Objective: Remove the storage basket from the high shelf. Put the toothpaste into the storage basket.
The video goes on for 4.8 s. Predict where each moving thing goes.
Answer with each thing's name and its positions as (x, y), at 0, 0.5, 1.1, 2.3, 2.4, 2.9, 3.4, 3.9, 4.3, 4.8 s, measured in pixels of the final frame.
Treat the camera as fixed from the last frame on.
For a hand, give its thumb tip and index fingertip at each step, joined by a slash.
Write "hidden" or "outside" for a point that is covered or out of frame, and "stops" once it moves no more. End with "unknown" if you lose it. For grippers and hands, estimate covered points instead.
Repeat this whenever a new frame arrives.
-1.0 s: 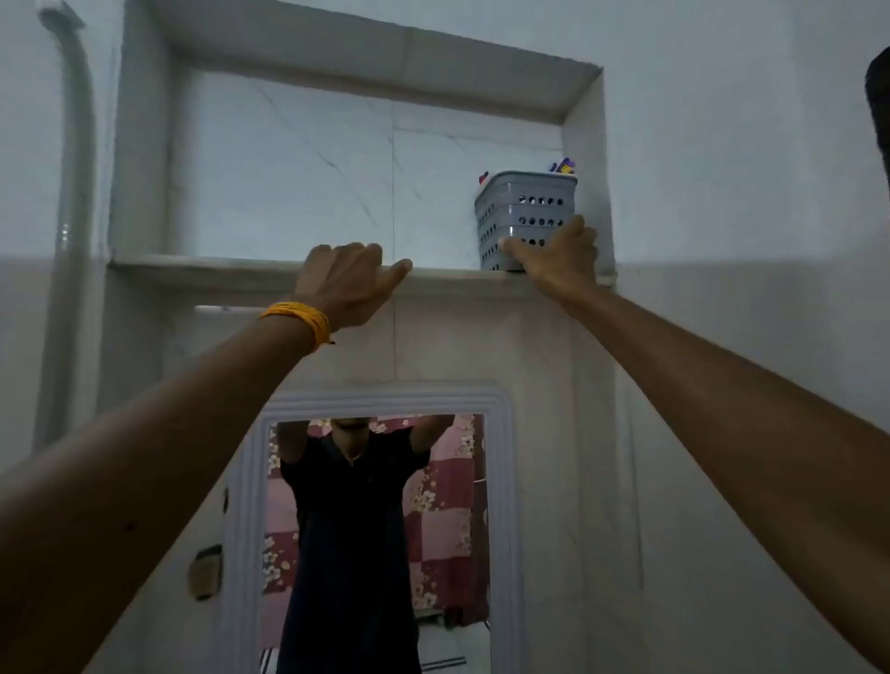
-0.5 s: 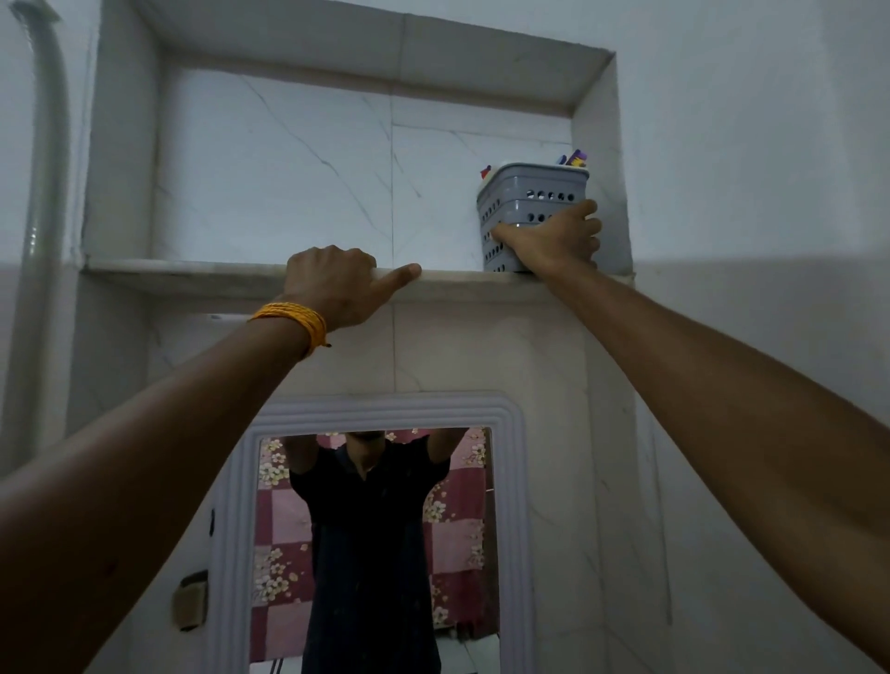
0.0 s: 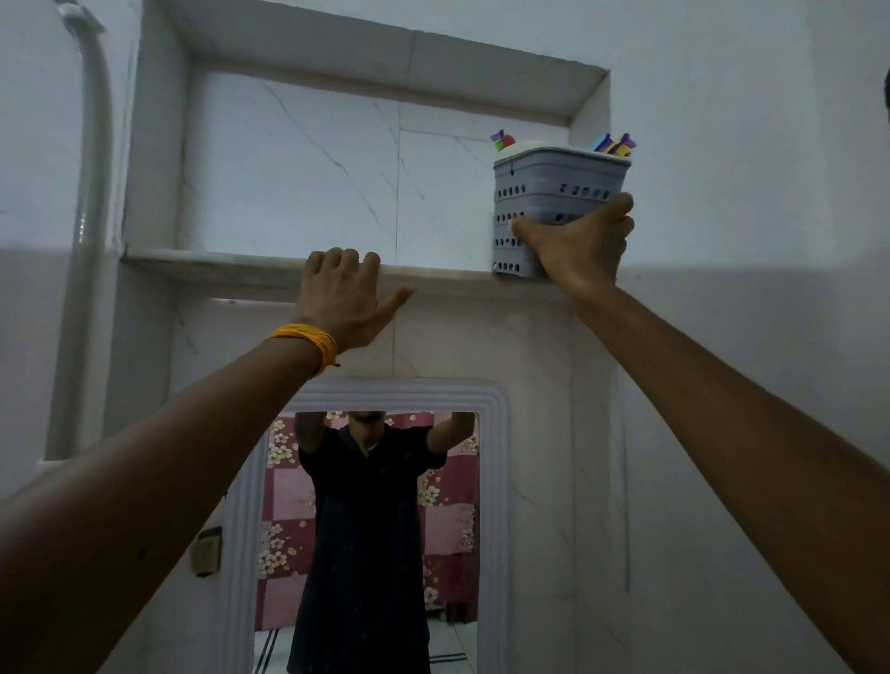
gray perforated toothbrush basket: (556, 213) (528, 481) outside outside outside outside outside outside outside outside
left hand: (411, 286)/(365, 276) (375, 493)/(368, 461) outside outside outside outside outside outside outside outside
right hand: (512, 224)/(606, 202) (484, 518)/(567, 451) outside outside outside outside outside outside outside outside

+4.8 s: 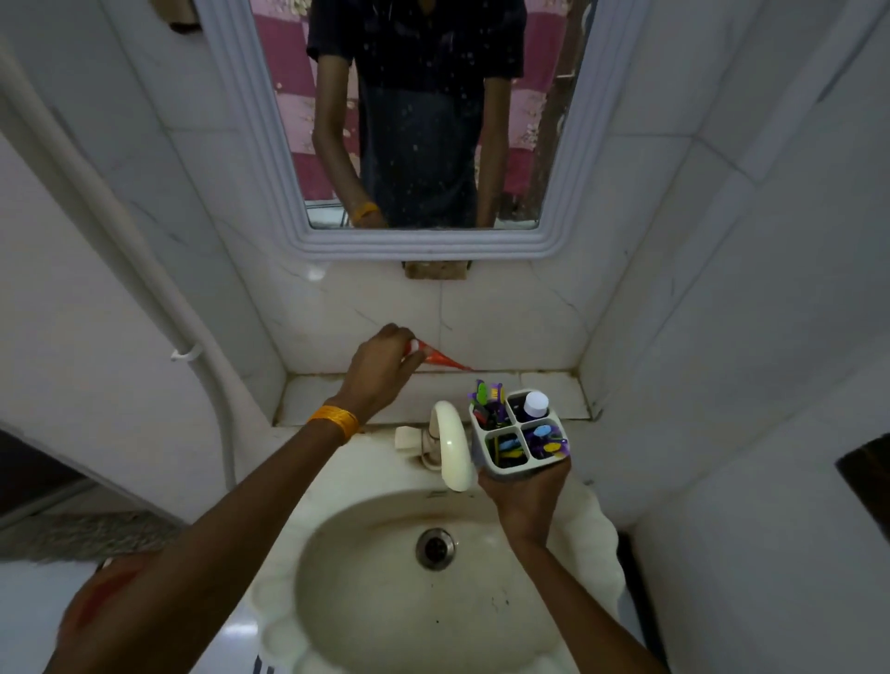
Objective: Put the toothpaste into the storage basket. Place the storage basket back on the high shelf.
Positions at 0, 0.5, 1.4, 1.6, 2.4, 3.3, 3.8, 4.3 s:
gray perforated toothbrush basket: (519, 436) (518, 437) (529, 435) (531, 436) (534, 400) hidden hidden hidden
blue and red toothpaste tube with white cap: (534, 409) (534, 408) (532, 403) (533, 404) (548, 355) hidden hidden hidden
red toothpaste tube with red cap: (437, 357) (502, 412) (522, 452) (523, 457) (534, 388) hidden hidden hidden
left hand: (424, 348)/(412, 354) (480, 376)/(469, 365) (519, 422)/(502, 409) (518, 430)/(502, 414) (481, 333)/(457, 323) unknown
right hand: (475, 470)/(539, 430) (475, 459)/(530, 428) (474, 465)/(539, 431) (477, 466)/(544, 437) (488, 412)/(563, 389) unknown

